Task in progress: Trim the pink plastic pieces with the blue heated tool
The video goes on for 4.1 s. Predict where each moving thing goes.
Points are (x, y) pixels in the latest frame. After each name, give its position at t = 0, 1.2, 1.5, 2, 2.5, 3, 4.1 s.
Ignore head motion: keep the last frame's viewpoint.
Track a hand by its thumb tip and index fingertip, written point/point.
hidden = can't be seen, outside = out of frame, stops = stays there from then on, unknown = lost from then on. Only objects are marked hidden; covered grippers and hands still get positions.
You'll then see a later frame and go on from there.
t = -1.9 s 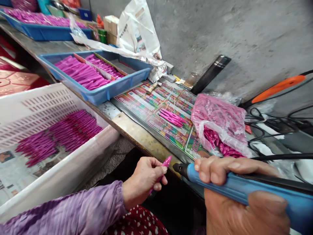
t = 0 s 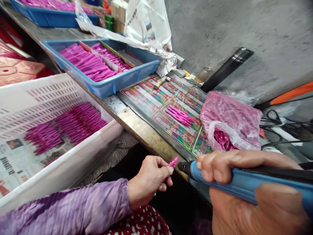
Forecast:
blue heated tool: (245, 185) (259, 195) (297, 203) outside (297, 176) (293, 179) outside
pink plastic piece: (168, 170) (169, 170) (162, 149) (141, 105) (137, 103) stops
left hand: (173, 168)/(170, 172) (170, 170)/(169, 172) (161, 149)/(160, 154) (138, 105)/(140, 108) (168, 119)/(168, 121) (181, 123)/(178, 124) (183, 143)/(183, 144)
right hand: (261, 172)/(242, 169) (288, 191)/(252, 176) outside/(282, 181) (279, 156)/(260, 158) (264, 147)/(253, 151) (263, 150)/(255, 154) (308, 170)/(272, 164)

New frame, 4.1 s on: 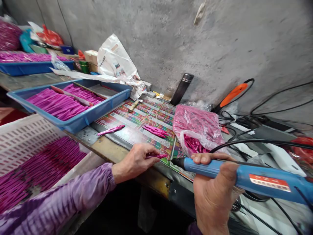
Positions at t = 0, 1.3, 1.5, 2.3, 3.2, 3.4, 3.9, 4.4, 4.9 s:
blue heated tool: (242, 176) (231, 181) (231, 181) (234, 185) (236, 187) (237, 187) (236, 187) (241, 191) (241, 190)
pink plastic piece: (154, 157) (163, 172) stops
left hand: (158, 158)/(160, 160) (159, 170)/(163, 167) (160, 171)/(163, 169) (159, 173)/(163, 171) stops
right hand: (230, 160)/(216, 161) (280, 180)/(228, 169) (278, 180)/(227, 169) (288, 180)/(236, 174) (267, 176)/(233, 173) (260, 174)/(232, 173) (262, 175)/(234, 173) (272, 181)/(237, 177) (264, 180)/(236, 177)

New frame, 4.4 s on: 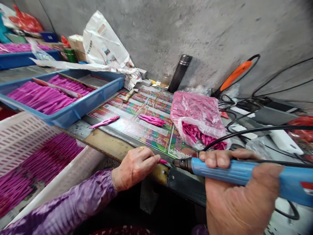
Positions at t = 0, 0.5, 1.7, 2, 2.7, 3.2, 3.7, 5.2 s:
right hand: (278, 161)/(238, 159) (268, 161)/(237, 159) (264, 159)/(233, 158) (265, 159)/(233, 159) (258, 159)/(232, 159) (257, 161)/(230, 160) (259, 162)/(230, 161) (310, 174)/(245, 163)

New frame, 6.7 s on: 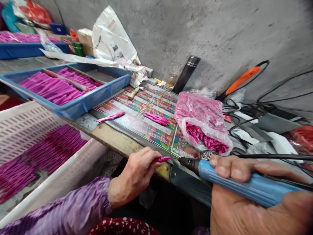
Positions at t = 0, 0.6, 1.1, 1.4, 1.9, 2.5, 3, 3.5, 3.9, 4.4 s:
blue heated tool: (249, 188) (226, 192) (210, 177) (208, 166) (211, 168) (216, 178) (216, 175) (217, 173) (218, 173) (223, 174)
pink plastic piece: (160, 159) (144, 183) (142, 185) (139, 181) (138, 181) (141, 183) (144, 174) (145, 173) stops
left hand: (160, 161)/(162, 162) (157, 174)/(152, 177) (156, 174)/(150, 177) (152, 172)/(147, 175) (150, 172)/(146, 175) (153, 173)/(151, 176) (153, 172)/(150, 174) (153, 172)/(153, 173) (154, 174)/(153, 177) (156, 172)/(153, 177)
right hand: (311, 185)/(259, 175) (264, 195)/(224, 177) (223, 169)/(201, 160) (205, 156)/(191, 152) (252, 160)/(214, 156) (275, 162)/(224, 164) (259, 154)/(224, 162) (255, 150)/(224, 161) (261, 153)/(225, 161) (265, 157)/(231, 164)

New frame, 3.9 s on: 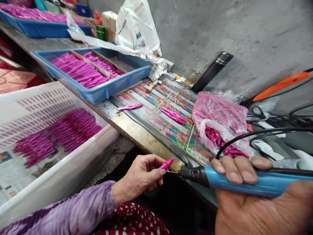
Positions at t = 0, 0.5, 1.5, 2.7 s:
blue heated tool: (254, 182) (258, 185) (255, 196) (233, 172)
pink plastic piece: (162, 168) (164, 167) (167, 175) (166, 165)
right hand: outside/(260, 172) outside/(268, 175) outside/(259, 186) (252, 159)/(226, 157)

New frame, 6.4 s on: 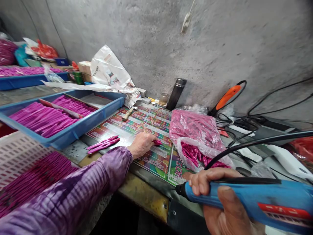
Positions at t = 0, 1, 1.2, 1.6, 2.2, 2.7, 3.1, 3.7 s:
blue heated tool: (247, 199) (224, 162) (225, 161) (221, 160) (251, 183) (253, 190) (257, 193) (255, 195)
pink plastic piece: hidden (146, 140) (146, 140) (148, 146) (157, 171) (165, 176) (166, 177) (168, 177)
left hand: (153, 143)/(157, 142) (152, 145)/(149, 144) (150, 143)/(150, 147) (152, 152)/(148, 149) (156, 173)/(160, 174) (160, 174)/(159, 179) (162, 174)/(162, 177) (163, 176)/(161, 178)
right hand: (223, 183)/(212, 183) (192, 148)/(199, 151) (192, 147)/(199, 151) (191, 146)/(200, 148) (229, 166)/(220, 165) (268, 179)/(233, 171) (277, 185)/(236, 173) (277, 185)/(236, 175)

